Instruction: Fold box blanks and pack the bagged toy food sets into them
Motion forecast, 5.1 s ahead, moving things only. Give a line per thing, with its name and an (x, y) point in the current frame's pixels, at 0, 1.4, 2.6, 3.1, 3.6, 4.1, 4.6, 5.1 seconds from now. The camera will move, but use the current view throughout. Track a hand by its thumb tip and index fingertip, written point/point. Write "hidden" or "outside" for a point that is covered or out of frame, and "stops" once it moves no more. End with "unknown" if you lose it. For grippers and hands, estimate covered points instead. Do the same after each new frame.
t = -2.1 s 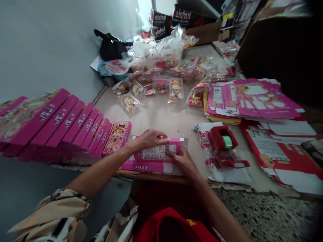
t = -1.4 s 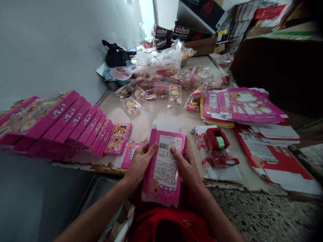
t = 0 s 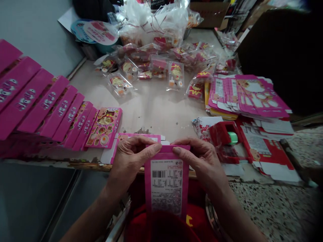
pink toy food box: (167, 183) (179, 193) (162, 208) (130, 145) (133, 144) (132, 147) (147, 151) (144, 132)
clear bag of toy food: (119, 84) (119, 84) (119, 84) (119, 84) (143, 92) (223, 184) (212, 178) (193, 135)
left hand: (162, 144)/(157, 146) (192, 163)/(188, 160) (202, 227)/(188, 168) (100, 164)/(108, 170) (152, 144)/(142, 119) (147, 164)/(125, 119) (154, 160)/(173, 137) (156, 141)/(163, 106)
right hand: (174, 148)/(173, 147) (261, 170)/(258, 172) (187, 167)/(196, 150) (120, 81)/(126, 80) (142, 95)/(146, 93) (230, 177)/(198, 127) (199, 165)/(184, 153) (224, 132)/(219, 132)

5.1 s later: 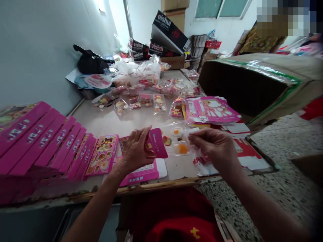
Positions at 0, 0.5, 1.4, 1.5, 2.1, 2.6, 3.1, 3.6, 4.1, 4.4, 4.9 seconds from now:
pink toy food box: (141, 148) (143, 128) (145, 133) (145, 135) (146, 134) (146, 136) (174, 192) (184, 197) (193, 203) (194, 211) (135, 203)
clear bag of toy food: (174, 142) (141, 118) hidden hidden hidden hidden hidden hidden hidden hidden hidden
left hand: (152, 154)/(152, 127) (140, 123)/(138, 118) (137, 126)/(137, 124) (139, 130)/(137, 126) (138, 127)/(139, 124) (142, 120)/(139, 118) (167, 165)/(166, 170) (180, 168)/(178, 175) (198, 167)/(196, 175) (213, 185)/(205, 177) (135, 201)/(141, 191)
right hand: (189, 135)/(190, 137) (148, 118)/(150, 110) (152, 123)/(148, 112) (151, 127)/(143, 121) (151, 127)/(144, 120) (159, 129)/(155, 111) (214, 151)/(215, 155) (226, 167)/(228, 173) (228, 185)/(232, 191) (210, 175)/(215, 183) (175, 164)/(181, 163)

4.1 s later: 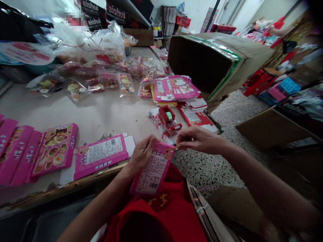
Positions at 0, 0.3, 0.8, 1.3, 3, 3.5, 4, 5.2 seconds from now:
pink toy food box: (153, 169) (153, 174) (86, 175) (47, 148) stops
pink toy food box: (101, 154) (101, 154) (101, 154) (101, 154) (116, 145) (119, 145) (126, 144) (126, 159)
left hand: (158, 138)/(159, 146) (169, 150)/(165, 146) (73, 181)/(74, 168) (50, 177)/(48, 158) (125, 150)/(123, 151) (128, 140)/(123, 138) (118, 132)/(110, 130) (120, 138)/(122, 140)
right hand: (181, 147)/(183, 151) (168, 143)/(170, 148) (134, 139)/(143, 139) (136, 160)/(140, 162) (131, 149)/(131, 144) (126, 143)/(125, 142) (129, 131)/(141, 114) (128, 136)/(129, 137)

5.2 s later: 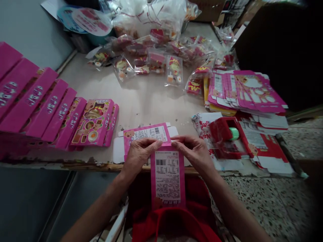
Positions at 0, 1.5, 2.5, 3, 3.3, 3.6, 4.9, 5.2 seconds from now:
pink toy food box: (168, 176) (192, 193) (190, 205) (137, 143) (141, 138) (140, 134) (155, 139) (168, 138)
clear bag of toy food: (122, 68) (122, 68) (122, 68) (122, 68) (120, 67) (135, 72) (195, 126) (181, 136)
left hand: (162, 142)/(161, 143) (206, 158)/(197, 155) (224, 212)/(208, 176) (122, 156)/(124, 159) (156, 137)/(152, 119) (159, 137)/(144, 111) (168, 151)/(174, 113) (170, 149)/(174, 102)
right hand: (172, 143)/(171, 143) (250, 167)/(245, 169) (208, 177)/(198, 147) (149, 80)/(151, 81) (111, 66)/(120, 65) (131, 68)/(135, 68) (216, 134)/(229, 119) (179, 139)/(179, 150)

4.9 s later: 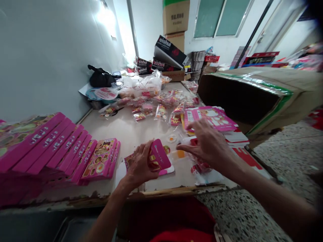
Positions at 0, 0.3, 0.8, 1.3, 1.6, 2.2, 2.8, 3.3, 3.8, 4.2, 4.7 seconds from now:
pink toy food box: (147, 160) (156, 157) (137, 149) (139, 152) (139, 155) (141, 156) (137, 158) (170, 202) (176, 209) (182, 210) (182, 219)
clear bag of toy food: (174, 148) (165, 156) (133, 137) hidden hidden hidden hidden hidden hidden hidden hidden
left hand: (158, 170)/(156, 140) (159, 167)/(154, 134) (126, 144)/(117, 139) (124, 144)/(124, 146) (126, 149)/(124, 147) (127, 147)/(129, 145) (128, 147)/(121, 146) (170, 176)/(168, 177) (183, 177)/(179, 180) (187, 167)/(190, 180) (195, 214)/(185, 187)
right hand: (177, 148)/(183, 139) (158, 154)/(160, 162) (141, 137)/(143, 126) (142, 139)/(142, 142) (142, 145)/(135, 137) (142, 144)/(136, 141) (176, 148)/(180, 126) (207, 157)/(209, 161) (214, 171)/(216, 176) (211, 190)/(214, 196) (188, 194)/(188, 181)

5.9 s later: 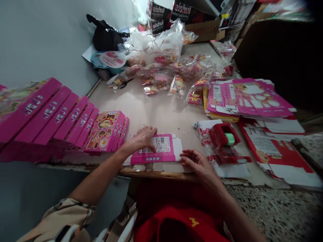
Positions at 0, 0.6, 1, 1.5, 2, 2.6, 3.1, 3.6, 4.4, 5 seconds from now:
pink toy food box: (155, 149) (163, 154) (169, 164) (160, 159) (174, 157) (170, 193) (166, 183) (168, 182) (181, 181) (195, 188)
left hand: (155, 150)/(155, 136) (168, 151)/(165, 151) (166, 164)/(173, 157) (171, 148)/(163, 145) (167, 131)/(160, 126) (155, 157)/(163, 156) (159, 153)/(158, 152) (162, 152)/(160, 155) (179, 152)/(173, 148) (205, 149)/(197, 147)
right hand: (180, 156)/(181, 153) (171, 152)/(172, 149) (172, 178)/(163, 167) (170, 156)/(168, 154) (175, 146)/(176, 136) (182, 154)/(174, 155) (174, 153)/(171, 151) (174, 154)/(176, 155) (239, 151)/(240, 156) (247, 168)/(250, 175)

